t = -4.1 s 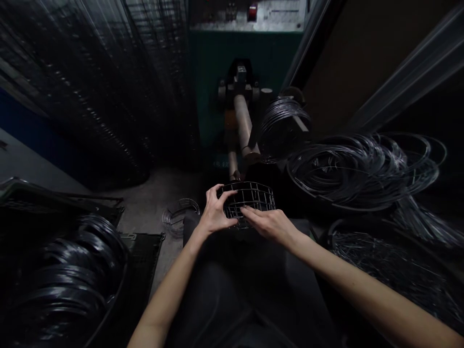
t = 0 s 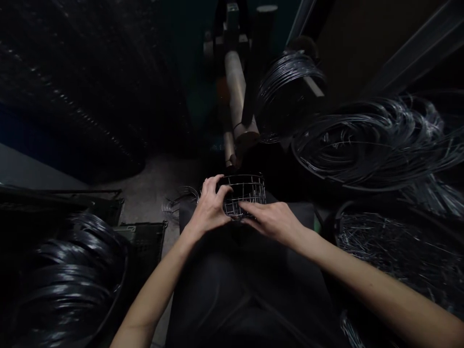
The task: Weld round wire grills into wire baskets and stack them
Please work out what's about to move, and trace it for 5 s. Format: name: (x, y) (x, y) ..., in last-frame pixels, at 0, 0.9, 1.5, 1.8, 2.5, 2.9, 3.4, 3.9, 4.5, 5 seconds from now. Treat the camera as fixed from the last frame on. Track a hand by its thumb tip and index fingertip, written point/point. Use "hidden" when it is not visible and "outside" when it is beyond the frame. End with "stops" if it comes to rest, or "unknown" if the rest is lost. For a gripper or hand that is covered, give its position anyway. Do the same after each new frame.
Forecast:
round wire basket: (243, 196) (242, 186) (242, 184) (239, 183) (229, 176) (230, 174) (225, 179) (233, 201) (238, 191) (236, 183)
short wire pieces: (240, 208) (241, 196) (238, 188) hidden hidden hidden hidden hidden hidden hidden
left hand: (236, 213)/(233, 191) (237, 204)/(234, 178) (234, 201)/(230, 171) (235, 191)/(228, 162) (230, 174)/(223, 144) (216, 192)/(198, 154) (214, 192)/(192, 161) (231, 219)/(231, 193) (232, 211)/(229, 182) (233, 201)/(230, 171)
right hand: (245, 218)/(240, 205) (248, 203)/(241, 198) (246, 196)/(237, 191) (243, 183)/(236, 179) (245, 161)/(247, 163) (302, 199)/(291, 207) (288, 233)/(282, 228) (241, 212)/(238, 211) (248, 207)/(237, 200) (247, 196)/(237, 189)

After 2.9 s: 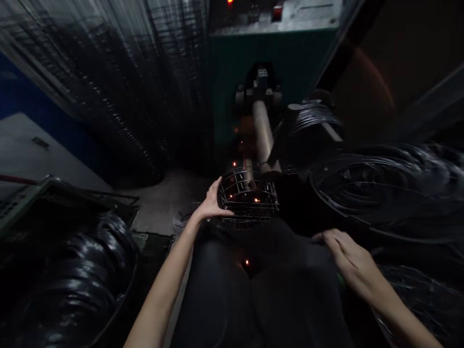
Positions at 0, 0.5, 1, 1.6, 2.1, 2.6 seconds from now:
round wire basket: (249, 198) (243, 203) (250, 225) (257, 215) (255, 208) (250, 212)
left hand: (234, 213)/(220, 176) (232, 213)/(215, 181) (247, 243)/(249, 217) (248, 235)/(248, 206) (250, 224)/(250, 196) (249, 218)/(248, 191)
right hand: (323, 234)/(310, 240) (307, 268)/(300, 263) (258, 237)/(255, 236) (266, 234)/(255, 225) (265, 222)/(255, 213) unknown

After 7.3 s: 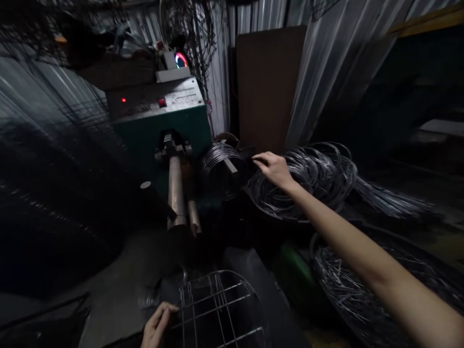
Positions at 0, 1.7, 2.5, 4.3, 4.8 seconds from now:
round wire basket: (218, 314) outside (224, 334) (227, 318) (227, 318)
round wire grill: hidden hidden (220, 329) (224, 317) (224, 317)
left hand: (171, 307)/(175, 314) outside/(176, 290) (165, 330)/(166, 309) outside unknown

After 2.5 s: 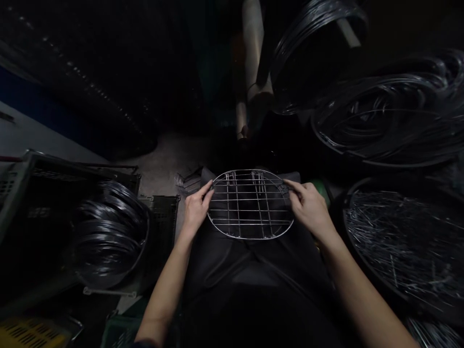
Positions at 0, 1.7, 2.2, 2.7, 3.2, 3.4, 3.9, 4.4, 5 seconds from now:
thin wire ring: hidden hidden (277, 216) (257, 202) stops
thin wire ring: hidden hidden hidden (0, 213) (248, 203) (257, 196) (253, 202) stops
left hand: (212, 191)/(212, 181) (112, 253)/(108, 256) unknown

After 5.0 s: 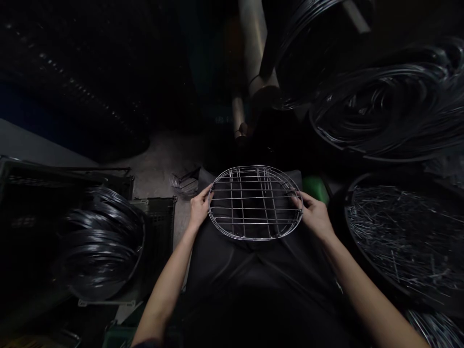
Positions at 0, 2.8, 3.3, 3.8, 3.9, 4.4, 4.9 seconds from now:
round wire basket: (255, 204) hidden (261, 187) (256, 186) (259, 184) (256, 187) (256, 175)
short wire pieces: hidden (377, 191) (389, 194) (405, 197) (400, 197) (268, 206) (249, 183)
right hand: (292, 195)/(289, 188) (380, 194)/(379, 189) unknown

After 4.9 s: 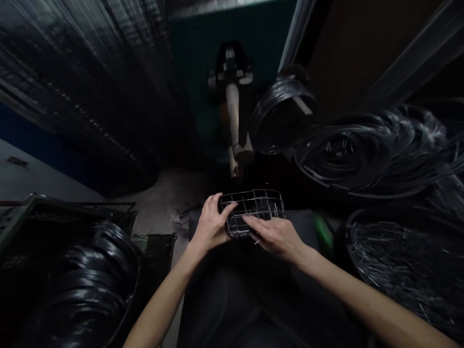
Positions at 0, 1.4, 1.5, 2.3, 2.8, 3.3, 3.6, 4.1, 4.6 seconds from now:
round wire basket: (252, 213) (246, 191) (246, 192) (240, 186) (237, 187) (233, 180) (234, 180) (236, 180) (243, 207)
left hand: (233, 229)/(236, 203) (231, 209)/(233, 180) (230, 209)/(232, 179) (230, 198)/(230, 169) (227, 197)/(230, 167) (225, 189)/(226, 160) (226, 188)/(226, 159) (221, 192)/(193, 167) (236, 225)/(231, 194)
right hand: (253, 228)/(243, 219) (248, 202)/(242, 198) (247, 201)/(241, 196) (252, 186)/(251, 185) (256, 184)/(252, 186) (251, 174)/(248, 174) (253, 174)/(251, 173) (293, 240)/(290, 244) (253, 224)/(252, 226)

